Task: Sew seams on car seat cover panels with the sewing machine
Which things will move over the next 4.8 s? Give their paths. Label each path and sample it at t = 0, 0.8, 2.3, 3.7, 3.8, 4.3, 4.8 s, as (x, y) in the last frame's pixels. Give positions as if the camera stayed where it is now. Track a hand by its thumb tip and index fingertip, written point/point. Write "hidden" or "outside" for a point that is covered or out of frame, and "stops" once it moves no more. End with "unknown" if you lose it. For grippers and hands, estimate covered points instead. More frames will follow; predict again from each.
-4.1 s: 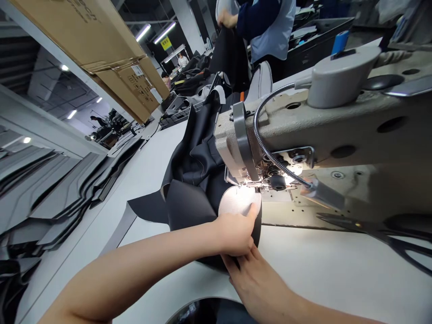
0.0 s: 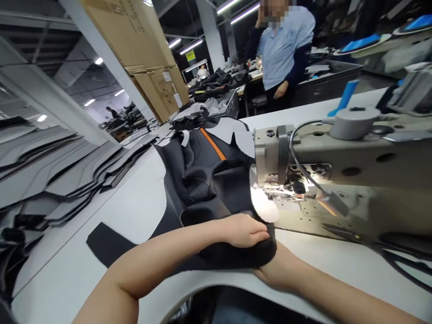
black and gray car seat cover: (206, 198) (212, 194) (213, 189) (210, 187) stops
left hand: (268, 237)/(260, 243) (266, 217)/(267, 215) (268, 203)/(268, 203) (265, 203)/(265, 209) (264, 206)/(265, 209) (264, 213)/(258, 211) (254, 204)/(246, 210)
right hand: (257, 266)/(254, 260) (262, 250)/(248, 233) (278, 232)/(264, 216) (270, 225)/(259, 211) (270, 225)/(258, 211) (277, 209)/(264, 202) (272, 201)/(265, 201)

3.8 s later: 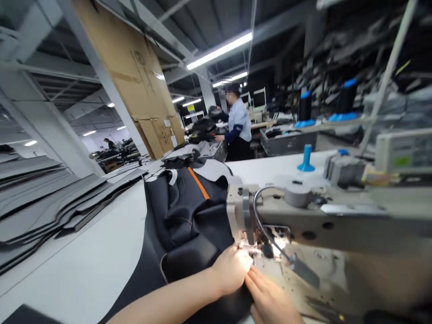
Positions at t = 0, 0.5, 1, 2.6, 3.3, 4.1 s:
left hand: (248, 267)/(249, 272) (247, 278)/(241, 274) (236, 265)/(227, 273) (240, 267)/(238, 267) (243, 252)/(244, 253) (250, 265)/(254, 267)
right hand: (255, 296)/(242, 275) (263, 272)/(249, 261) (257, 259)/(250, 259) (252, 306)/(234, 281) (255, 298)/(240, 278) (257, 299)/(244, 277)

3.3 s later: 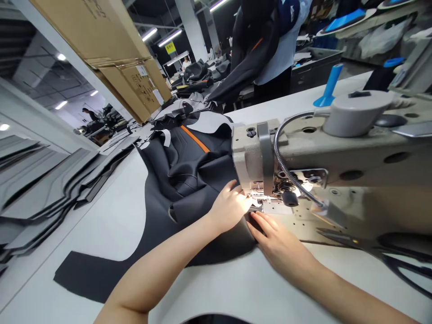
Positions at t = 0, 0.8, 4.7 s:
black and gray car seat cover: (192, 193) (192, 197) (165, 244)
left hand: (249, 202)/(251, 202) (258, 212)/(261, 213) (237, 238)/(229, 245)

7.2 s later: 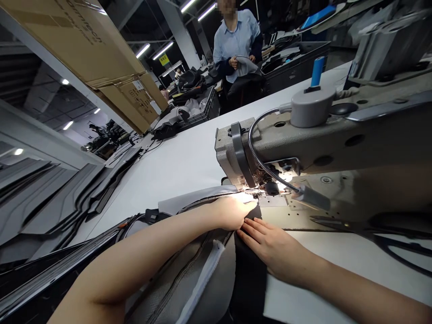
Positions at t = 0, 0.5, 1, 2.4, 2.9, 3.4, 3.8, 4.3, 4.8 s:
black and gray car seat cover: (182, 257) (185, 255) (190, 254) hidden hidden (165, 284) (184, 261) (190, 253) (192, 242)
right hand: (259, 252)/(239, 232) (260, 249)/(241, 232) (248, 266)/(241, 259) unknown

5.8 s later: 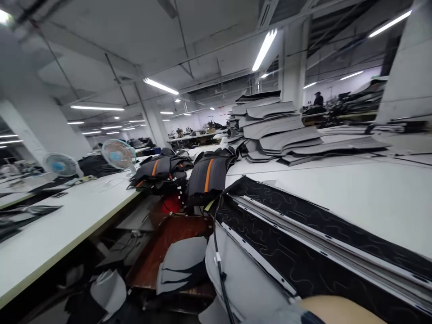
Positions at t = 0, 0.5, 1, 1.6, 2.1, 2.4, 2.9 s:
black and gray car seat cover: hidden hidden (424, 320) outside outside outside outside

